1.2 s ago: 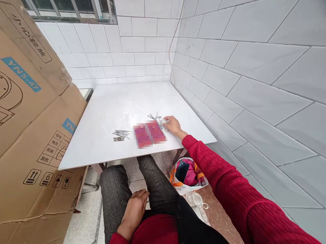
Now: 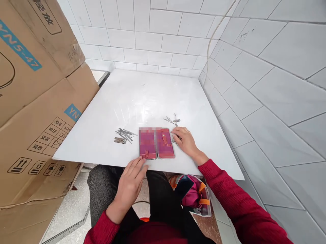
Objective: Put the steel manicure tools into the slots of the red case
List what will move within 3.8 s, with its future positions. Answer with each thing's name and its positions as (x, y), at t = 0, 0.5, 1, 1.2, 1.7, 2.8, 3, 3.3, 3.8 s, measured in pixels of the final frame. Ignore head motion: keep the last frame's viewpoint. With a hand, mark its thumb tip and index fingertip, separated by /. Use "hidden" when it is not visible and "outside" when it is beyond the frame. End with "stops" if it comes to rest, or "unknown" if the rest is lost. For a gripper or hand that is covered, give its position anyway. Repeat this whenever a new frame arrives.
red manicure case: (156, 143) (156, 143) (154, 144) (153, 143) (151, 140) stops
left hand: (141, 173)/(151, 166) (141, 162)/(143, 160) (142, 162)/(143, 162) (140, 163)/(143, 163) (137, 160)/(140, 159) (117, 147)/(120, 141) (117, 148)/(122, 143) stops
right hand: (174, 134)/(170, 133) (174, 134)/(170, 134) (164, 157)/(160, 154) (164, 156)/(159, 152) (156, 155)/(155, 147) (128, 139)/(126, 140) (129, 137)/(129, 139) (130, 136)/(131, 139) (128, 135)/(128, 138)

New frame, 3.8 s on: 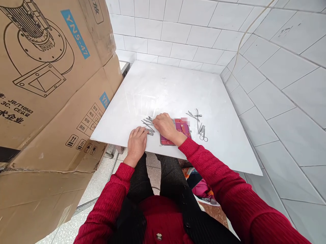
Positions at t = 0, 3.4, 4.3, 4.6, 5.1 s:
right hand: (155, 124)/(154, 127) (156, 151)/(150, 149) (156, 129)/(157, 132) (153, 124)/(155, 128) (156, 125)/(156, 129)

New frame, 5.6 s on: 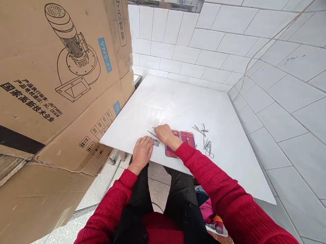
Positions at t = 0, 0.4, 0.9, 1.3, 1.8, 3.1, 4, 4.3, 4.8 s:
thin steel manicure pick: (156, 132) (163, 130) (169, 132) (169, 132) (169, 132) hidden hidden hidden hidden
left hand: (152, 145)/(156, 143) (153, 147)/(157, 143) (166, 160)/(173, 155) (166, 160)/(173, 155) (166, 160)/(174, 154) stops
right hand: (158, 133)/(158, 134) (166, 129)/(163, 131) (170, 133)/(167, 126) (170, 133)/(167, 126) (173, 130)/(168, 130) (157, 139)/(157, 141) (164, 132)/(163, 136) (160, 133)/(160, 136) (165, 133)/(163, 135)

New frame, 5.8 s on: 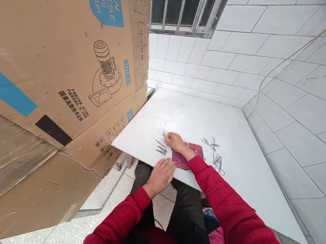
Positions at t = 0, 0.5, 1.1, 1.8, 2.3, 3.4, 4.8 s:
flat steel nail file: (165, 136) (180, 144) (183, 146) (184, 146) (183, 146) (180, 144) (179, 145)
left hand: (172, 173)/(177, 166) (173, 174)/(178, 166) (173, 172)/(179, 165) (173, 171)/(179, 165) (173, 171)/(179, 165) (158, 163)/(164, 157) (171, 169)/(178, 164)
right hand: (167, 140)/(166, 142) (178, 145)/(180, 144) (184, 149)/(183, 152) (184, 148)/(183, 152) (186, 147)/(184, 152) (178, 138)/(178, 134) (180, 143)/(175, 141)

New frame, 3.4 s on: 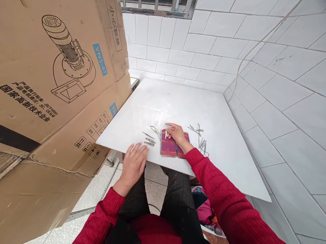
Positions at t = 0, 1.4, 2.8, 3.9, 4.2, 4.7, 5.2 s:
left hand: (144, 156)/(150, 150) (159, 159)/(166, 154) stops
right hand: (164, 129)/(164, 125) (166, 134)/(162, 132) (159, 133)/(159, 134) (159, 130)/(157, 132) (158, 131)/(156, 131) (155, 133)/(154, 135) (156, 134)/(156, 135)

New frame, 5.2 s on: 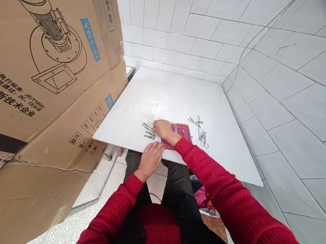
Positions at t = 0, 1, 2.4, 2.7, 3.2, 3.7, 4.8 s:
slim steel cuticle pusher: (152, 125) (150, 125) (150, 121) (168, 126) (165, 126) (166, 127) hidden
right hand: (156, 127)/(155, 128) (152, 127)/(152, 130) (151, 122)/(151, 124) (168, 122)/(167, 118) (167, 121)/(166, 118) (167, 124)/(165, 121) (152, 126)/(152, 130)

